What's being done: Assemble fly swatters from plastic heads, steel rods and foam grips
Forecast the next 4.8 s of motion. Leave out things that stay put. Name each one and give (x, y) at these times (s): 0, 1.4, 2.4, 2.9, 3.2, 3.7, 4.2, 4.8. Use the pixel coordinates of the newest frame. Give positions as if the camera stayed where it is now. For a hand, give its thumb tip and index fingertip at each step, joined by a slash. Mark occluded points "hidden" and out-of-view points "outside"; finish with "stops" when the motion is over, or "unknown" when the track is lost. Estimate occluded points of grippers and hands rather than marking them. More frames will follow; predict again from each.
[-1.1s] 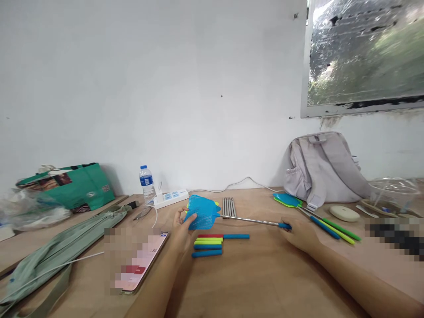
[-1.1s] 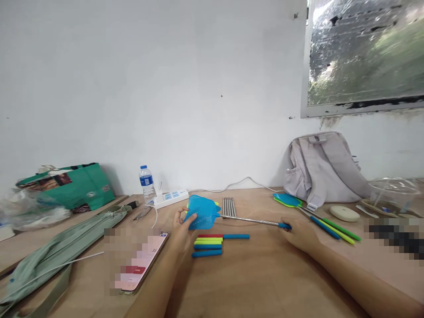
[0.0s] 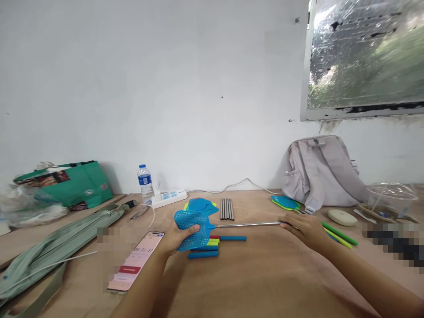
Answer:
blue fly swatter with steel shaft: (244, 225) (234, 229) (233, 237) (231, 242) (235, 235) (232, 240) (243, 229) (240, 230)
left hand: (200, 226)/(198, 218) (223, 234)/(220, 236) (225, 242)/(219, 243) (228, 245)/(221, 246) (229, 239)/(222, 240) (228, 244)/(222, 245) (200, 214)/(195, 198) (201, 227)/(200, 210)
right hand: (283, 226)/(278, 222) (274, 233)/(265, 229) (269, 240)/(258, 235) (265, 244)/(256, 240) (269, 238)/(257, 232) (266, 244)/(254, 239) (268, 236)/(259, 230) (275, 235)/(266, 230)

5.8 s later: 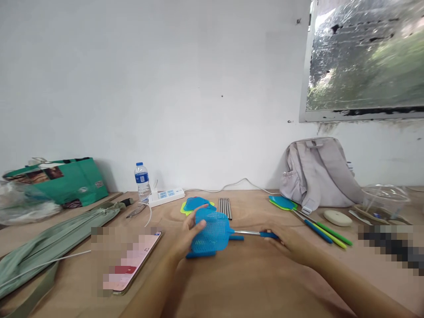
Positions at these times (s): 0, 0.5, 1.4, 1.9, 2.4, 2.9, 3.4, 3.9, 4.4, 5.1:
blue fly swatter with steel shaft: (245, 233) (270, 226) (299, 217) stops
blue plastic swatter head: (197, 202) (197, 202) (200, 207) (194, 203) (209, 223) (208, 225) (210, 227) (213, 238) (222, 241) (228, 199)
telescopic steel rod: (230, 208) (230, 208) (233, 208) (246, 214) (259, 209) (252, 225) (250, 229) (253, 235) (263, 237) (264, 218)
left hand: (207, 220)/(209, 208) (188, 223)/(193, 220) (190, 217)/(196, 207) (183, 209)/(186, 204) (205, 220)/(198, 212) (202, 215)/(202, 212) (206, 217)/(205, 212) (215, 225)/(211, 215) (226, 230)/(224, 215) (201, 213)/(212, 212)

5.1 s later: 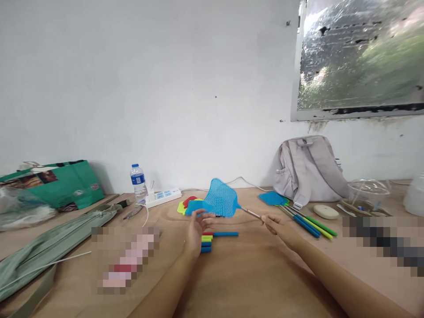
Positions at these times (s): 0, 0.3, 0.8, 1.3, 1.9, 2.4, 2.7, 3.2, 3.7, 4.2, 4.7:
blue plastic swatter head: (221, 198) (272, 189) (302, 208) (306, 219) (295, 229) (283, 217) (296, 228) (291, 235) (288, 233) (276, 201) (221, 197)
telescopic steel rod: (255, 215) (261, 215) (258, 226) (260, 227) (261, 239) (251, 228) (259, 240) (259, 249) (261, 251) (256, 222) (242, 229)
blue foam grip: (226, 234) (226, 234) (228, 235) (231, 234) (235, 246) (226, 237) (239, 250) (244, 257) (248, 260) (240, 240) (265, 270)
left hand: (197, 212)/(207, 211) (221, 236)/(225, 229) (222, 236)/(225, 235) (229, 238)/(230, 237) (237, 249)/(233, 252) (226, 239)/(224, 241) (241, 254)/(240, 252) (250, 259)/(246, 264) (253, 261)/(251, 265) (241, 241)/(243, 240) (228, 226)/(232, 226)
right hand: (262, 217)/(263, 227) (259, 216)/(257, 218) (253, 222)/(253, 226) (263, 220)/(257, 221) (252, 233)/(249, 242) (256, 222)/(258, 226) (271, 216)/(278, 235) (268, 228)/(276, 244) (268, 227)/(274, 244) (247, 225)/(245, 231) (241, 238)/(247, 247)

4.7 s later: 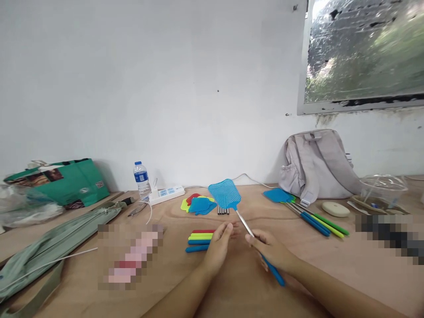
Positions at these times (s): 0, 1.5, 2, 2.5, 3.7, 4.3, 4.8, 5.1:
blue plastic swatter head: (225, 193) (204, 216) (203, 215) (208, 210) (202, 223) (201, 221) (198, 222) (191, 217)
telescopic steel rod: (246, 227) (237, 233) (239, 234) (239, 237) (240, 232) (241, 227) (242, 226) (242, 223)
blue foam grip: (272, 269) (263, 249) (266, 249) (264, 256) (269, 239) (270, 229) (270, 230) (276, 226)
left hand: (233, 224)/(237, 223) (220, 219)/(224, 218) (225, 223)/(228, 223) (229, 223)/(231, 225) (229, 232)/(230, 231) (228, 230)/(232, 228) (222, 227)/(226, 226) (216, 222)/(218, 223)
right hand: (246, 236)/(253, 245) (246, 243)/(244, 249) (248, 243)/(242, 247) (244, 246)/(244, 257) (249, 237)/(241, 233) (252, 233)/(243, 227) (253, 230)/(252, 234) (261, 226)/(257, 227)

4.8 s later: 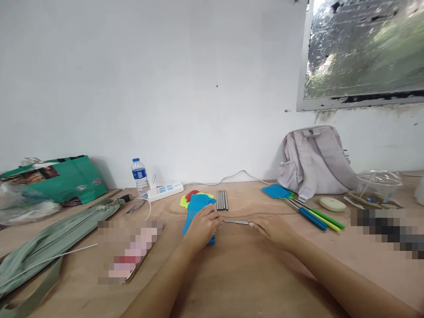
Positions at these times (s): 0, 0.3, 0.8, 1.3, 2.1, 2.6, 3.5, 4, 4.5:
blue plastic swatter head: (197, 218) (190, 213) (190, 206) (168, 224) (148, 224) (137, 223) (122, 226) (136, 207) (144, 173)
telescopic steel rod: (240, 222) (240, 218) (241, 213) (227, 221) (223, 217) (231, 215) (240, 218) (238, 210) (242, 193)
blue foam grip: (268, 225) (274, 221) (276, 219) (271, 222) (282, 215) (309, 211) (339, 214) (326, 216) (334, 215)
left hand: (221, 222)/(225, 222) (215, 218)/(217, 219) (219, 219)/(224, 211) (226, 225)/(234, 220) (205, 223)/(212, 219) (194, 221)/(199, 218) (181, 221)/(181, 225) (182, 208)/(183, 201) (171, 205)/(174, 203)
right hand: (252, 225)/(250, 229) (259, 221)/(256, 222) (258, 219)/(256, 218) (251, 226)/(248, 224) (267, 218)/(269, 220) (290, 212)/(294, 214) (314, 216)/(319, 214) (305, 211)/(310, 213) (312, 208)/(318, 212)

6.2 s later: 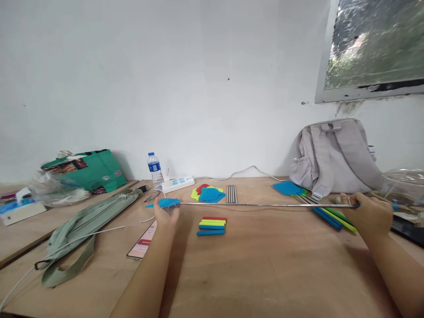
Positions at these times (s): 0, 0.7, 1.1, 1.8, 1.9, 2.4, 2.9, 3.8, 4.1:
blue plastic swatter head: (164, 203) (156, 202) (180, 200) (200, 197) (203, 196) (214, 204) (217, 204) (288, 188) (286, 189)
telescopic steel rod: (265, 205) (257, 204) (247, 206) (247, 209) (249, 208) (254, 210) (253, 213) (308, 202) (305, 202)
blue foam grip: (373, 207) (365, 209) (312, 212) (286, 219) (288, 218) (289, 217) (279, 220) (328, 216) (327, 214)
left hand: (159, 196)/(168, 195) (153, 202)/(153, 200) unknown
right hand: (342, 198)/(353, 207) (327, 209)/(339, 208) (293, 213)/(295, 209) (267, 220)/(267, 217) (273, 217)/(273, 216) (278, 218)/(281, 222) (271, 223)/(270, 223) (323, 206)/(325, 212) (259, 215)/(250, 210)

